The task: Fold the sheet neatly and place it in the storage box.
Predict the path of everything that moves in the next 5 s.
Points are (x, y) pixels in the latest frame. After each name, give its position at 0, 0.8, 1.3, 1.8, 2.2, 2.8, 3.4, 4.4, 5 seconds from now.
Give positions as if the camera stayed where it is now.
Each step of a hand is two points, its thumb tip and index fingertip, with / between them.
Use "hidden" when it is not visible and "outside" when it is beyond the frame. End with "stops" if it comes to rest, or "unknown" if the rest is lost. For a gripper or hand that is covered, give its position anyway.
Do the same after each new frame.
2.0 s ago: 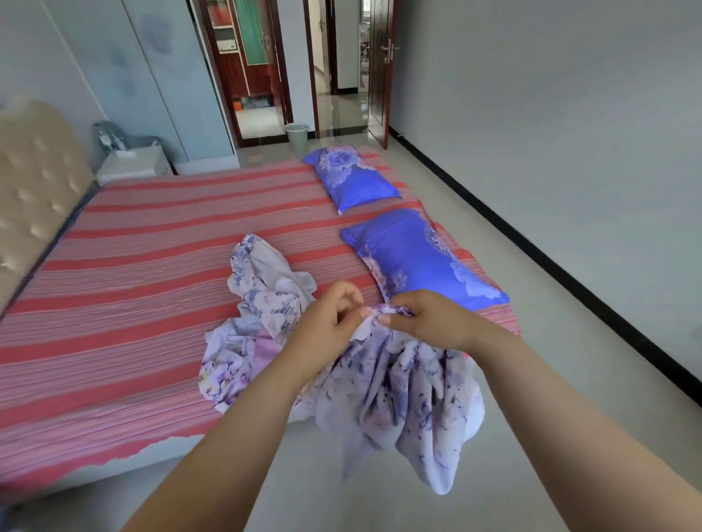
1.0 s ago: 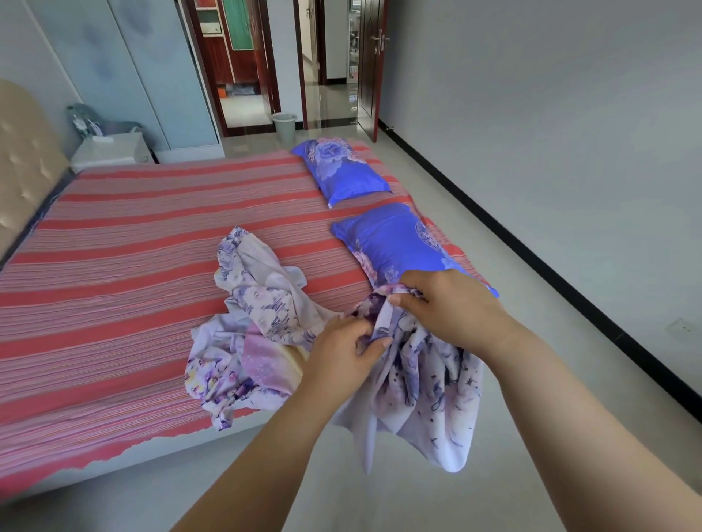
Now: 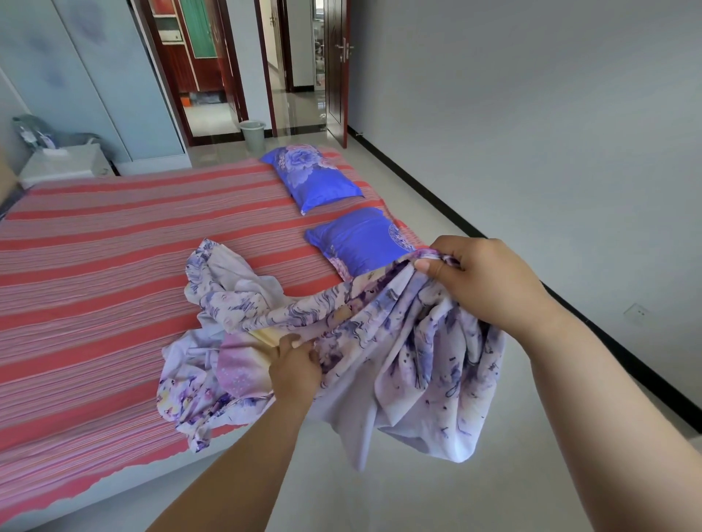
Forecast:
purple floral bed sheet: (351, 340) (359, 342) (357, 344) (359, 345) (355, 349) (336, 361) (291, 367) (351, 370) (315, 373)
left hand: (311, 350)/(315, 348) (286, 319)/(289, 302) (306, 354)/(312, 330) (305, 337)/(310, 313) (278, 331)/(286, 328) (236, 354)/(248, 349) (194, 199)/(203, 202) (256, 235)/(246, 248) (359, 285)/(345, 307)
right hand: (417, 256)/(448, 273) (444, 252)/(465, 272) (437, 254)/(456, 272) (441, 257)/(457, 275) (445, 264)/(463, 281) (422, 275)/(435, 285) (362, 355)/(389, 369) (464, 316)/(435, 331) (332, 312)/(346, 309)

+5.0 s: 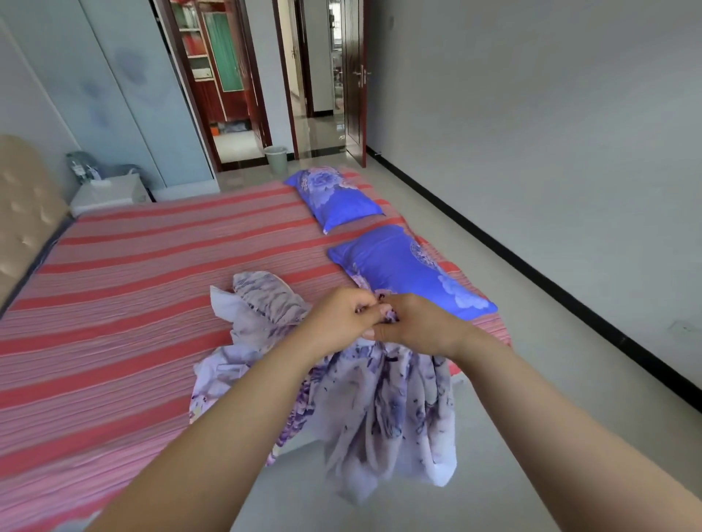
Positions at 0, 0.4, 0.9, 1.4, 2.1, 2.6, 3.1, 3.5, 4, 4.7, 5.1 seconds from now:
purple floral bed sheet: (346, 389) (334, 377) (356, 386) (332, 375) (345, 366) (354, 357) (380, 361) (372, 370) (395, 359) (485, 372) (426, 378)
left hand: (386, 304)/(373, 325) (334, 336)/(326, 336) (348, 323)/(346, 315) (305, 349)/(299, 332) (274, 358)/(278, 347) (292, 327)/(298, 315) (300, 312)/(287, 318) (273, 294)/(274, 293) (290, 246)/(293, 253) (509, 241)/(490, 207) (368, 202)/(355, 213)
right hand: (361, 330)/(374, 327) (369, 303)/(396, 315) (358, 297)/(386, 312) (364, 293)/(398, 306) (403, 285)/(433, 303) (416, 279)/(442, 299) (507, 281)/(527, 308) (500, 298)/(522, 323) (533, 300)/(553, 327) outside (584, 307)/(593, 334)

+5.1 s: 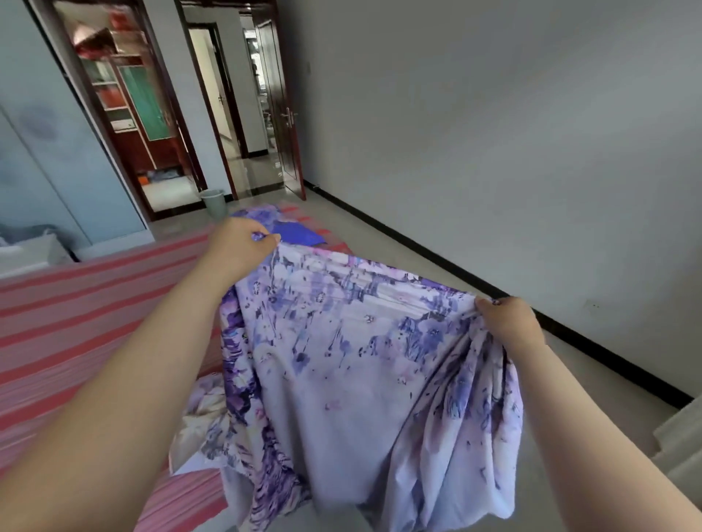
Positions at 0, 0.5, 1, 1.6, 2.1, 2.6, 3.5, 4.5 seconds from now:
purple floral bed sheet: (356, 389) (307, 408) (294, 430) (297, 434) (308, 410) (319, 417) (323, 409) (319, 403)
left hand: (277, 234)/(269, 246) (274, 272)/(268, 283) (301, 320)/(288, 310) (258, 355)/(255, 332) (176, 418)/(188, 413) (274, 401)/(284, 388) (261, 388)/(267, 398) (187, 357)/(197, 347)
right hand: (481, 299)/(490, 321) (349, 318)/(373, 292) (294, 327)/(318, 342) (291, 329)/(313, 345) (356, 283)/(371, 301) (353, 304)/(361, 312) (363, 289)/(375, 298) (362, 296)/(366, 313)

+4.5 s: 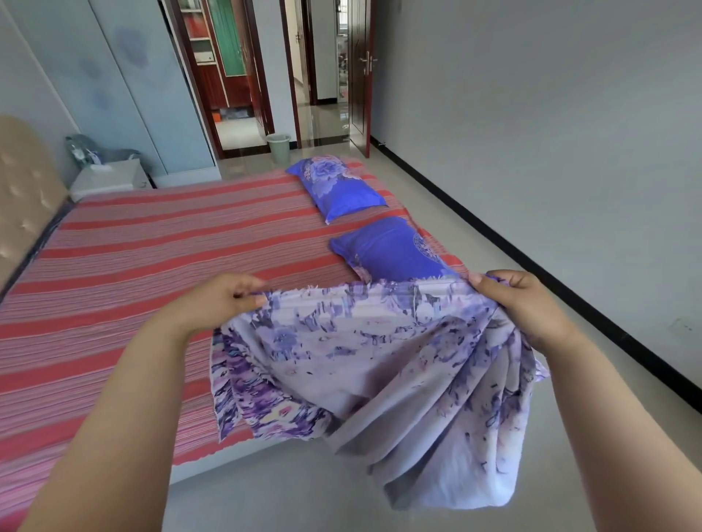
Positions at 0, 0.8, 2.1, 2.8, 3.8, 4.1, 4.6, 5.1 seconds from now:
purple floral bed sheet: (395, 378) (373, 398) (380, 419) (366, 402) (378, 403) (369, 404) (389, 392) (403, 391)
left hand: (266, 301)/(274, 293) (393, 310)/(386, 327) (350, 325)/(350, 319) (243, 369)/(252, 356) (341, 383)/(338, 367) (298, 356)/(298, 355) (256, 348)/(255, 347) (260, 306)/(252, 326)
right hand: (469, 277)/(465, 296) (374, 330)/(399, 336) (363, 316)/(393, 339) (378, 296)/(412, 321) (374, 290)/(408, 317) (383, 285)/(419, 311) (427, 257)/(462, 289) (487, 266)/(512, 298)

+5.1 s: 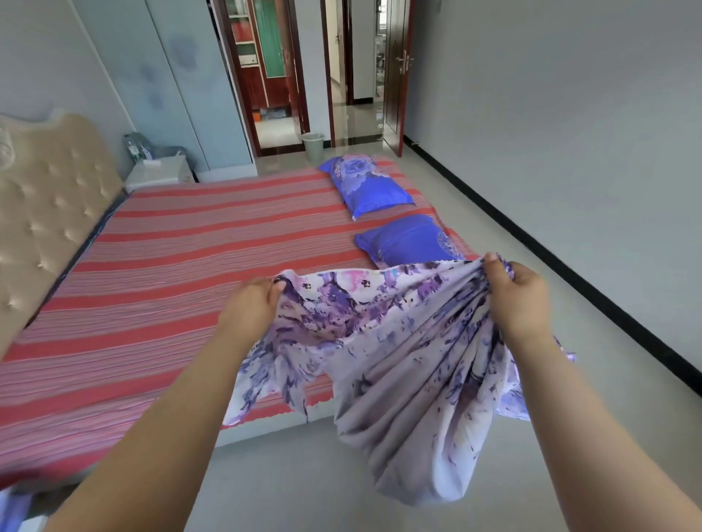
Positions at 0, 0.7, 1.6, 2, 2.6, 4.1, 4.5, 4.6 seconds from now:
purple floral bed sheet: (400, 367) (428, 372) (388, 375) (395, 371) (393, 380) (322, 416) (325, 418) (329, 409)
left hand: (276, 283)/(269, 301) (402, 309)/(386, 292) (303, 358)/(296, 360) (261, 339)/(268, 350) (282, 322)/(287, 327) (220, 338)/(241, 325) (272, 347)/(253, 368) (259, 358)/(237, 389)
right hand: (488, 254)/(509, 284) (421, 221)/(446, 248) (391, 233)/(425, 257) (441, 241)/(471, 268) (457, 269)/(473, 285) (295, 313)/(304, 316) (299, 301)/(312, 310) (305, 294)/(321, 304)

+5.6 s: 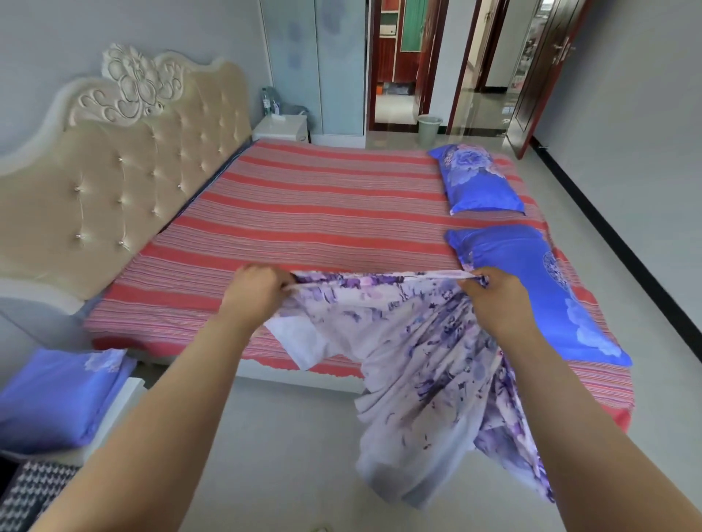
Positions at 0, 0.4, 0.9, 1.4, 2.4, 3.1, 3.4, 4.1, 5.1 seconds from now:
purple floral bed sheet: (422, 367) (448, 365) (451, 368) (465, 384) (317, 415) (331, 414) (333, 445) (348, 421) (291, 500)
left hand: (287, 289)/(288, 296) (303, 307)/(288, 324) (282, 313)/(291, 303) (249, 267)/(258, 263) (103, 147)/(112, 160) (166, 245)/(151, 239) (252, 267)/(249, 290) (263, 405)/(268, 400) (253, 449)/(252, 436)
right hand: (462, 275)/(461, 281) (496, 257)/(497, 275) (515, 273)/(528, 290) (513, 296)/(517, 313) (432, 310)/(444, 329) (449, 301)/(474, 331) (330, 344)/(368, 343) (396, 235)/(393, 226) (345, 352)/(351, 363)

